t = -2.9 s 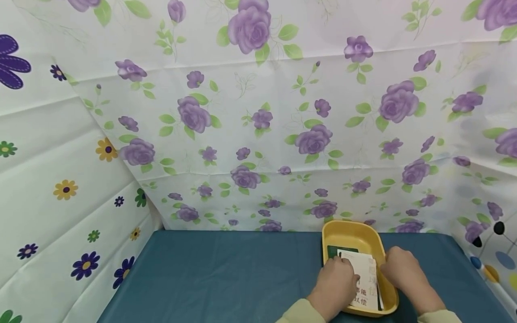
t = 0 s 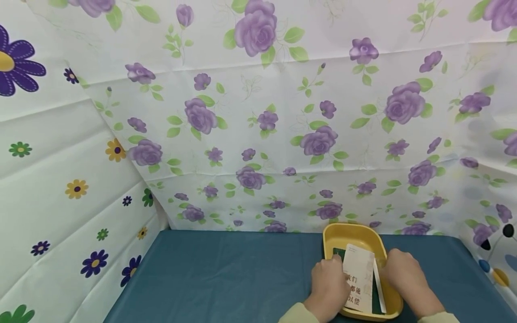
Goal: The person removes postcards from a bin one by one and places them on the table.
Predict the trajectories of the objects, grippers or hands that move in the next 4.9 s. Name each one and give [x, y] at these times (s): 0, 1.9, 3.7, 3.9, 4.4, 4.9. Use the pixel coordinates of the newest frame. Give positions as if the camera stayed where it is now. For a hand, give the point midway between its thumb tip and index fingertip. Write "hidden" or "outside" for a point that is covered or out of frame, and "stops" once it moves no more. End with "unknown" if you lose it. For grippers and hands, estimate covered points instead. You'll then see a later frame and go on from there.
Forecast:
cream postcard with three lines of red text: [357, 278] [297, 262] [298, 274] stops
left hand: [339, 270] [283, 257] [283, 270] [281, 269] [305, 244] [342, 261]

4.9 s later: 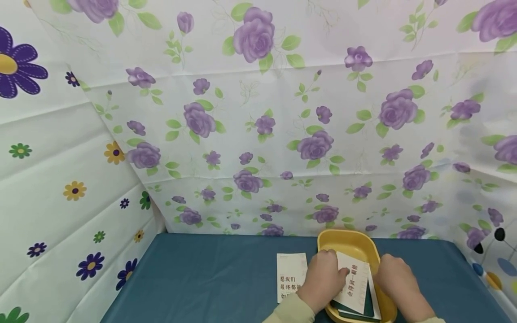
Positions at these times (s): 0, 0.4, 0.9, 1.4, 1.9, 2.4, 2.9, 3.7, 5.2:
cream postcard with two lines of red text: [351, 282] [351, 280] [352, 280] [353, 282] [354, 281] [346, 273] [312, 250] [260, 254] [277, 276]
left hand: [338, 264] [347, 283] [347, 287] [341, 277] [336, 270] [328, 263] [295, 248] [247, 259] [263, 278]

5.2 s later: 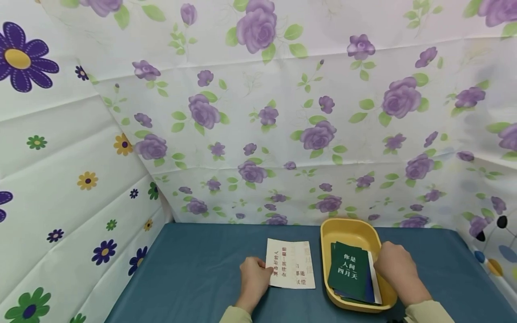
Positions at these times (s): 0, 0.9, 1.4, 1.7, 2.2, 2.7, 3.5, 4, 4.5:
dark green postcard with white text: [348, 270] [348, 270] [348, 270] [348, 270] [347, 268] [346, 269] [352, 269] [350, 269] [341, 259]
left hand: [267, 266] [265, 266] [294, 241] [328, 246] [347, 262] [345, 270] [341, 260] [339, 265] [331, 254]

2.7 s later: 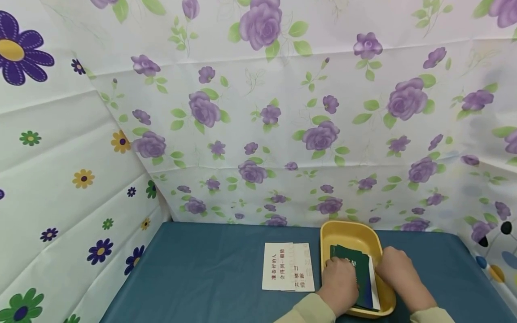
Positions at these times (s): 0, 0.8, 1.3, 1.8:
dark green postcard with white text: [348, 274] [355, 273] [354, 271] [345, 262]
left hand: [346, 273] [341, 263] [340, 268] [331, 256]

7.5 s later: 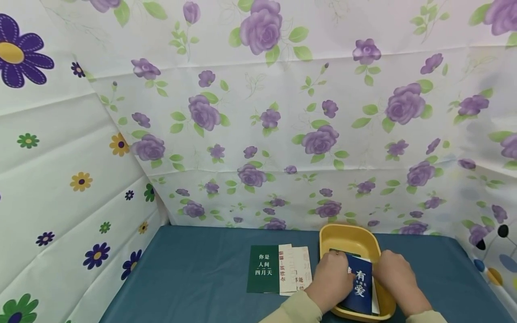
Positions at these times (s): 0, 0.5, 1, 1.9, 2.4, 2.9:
left hand: [345, 264] [345, 270] [349, 276] [346, 273] [338, 267] [338, 269]

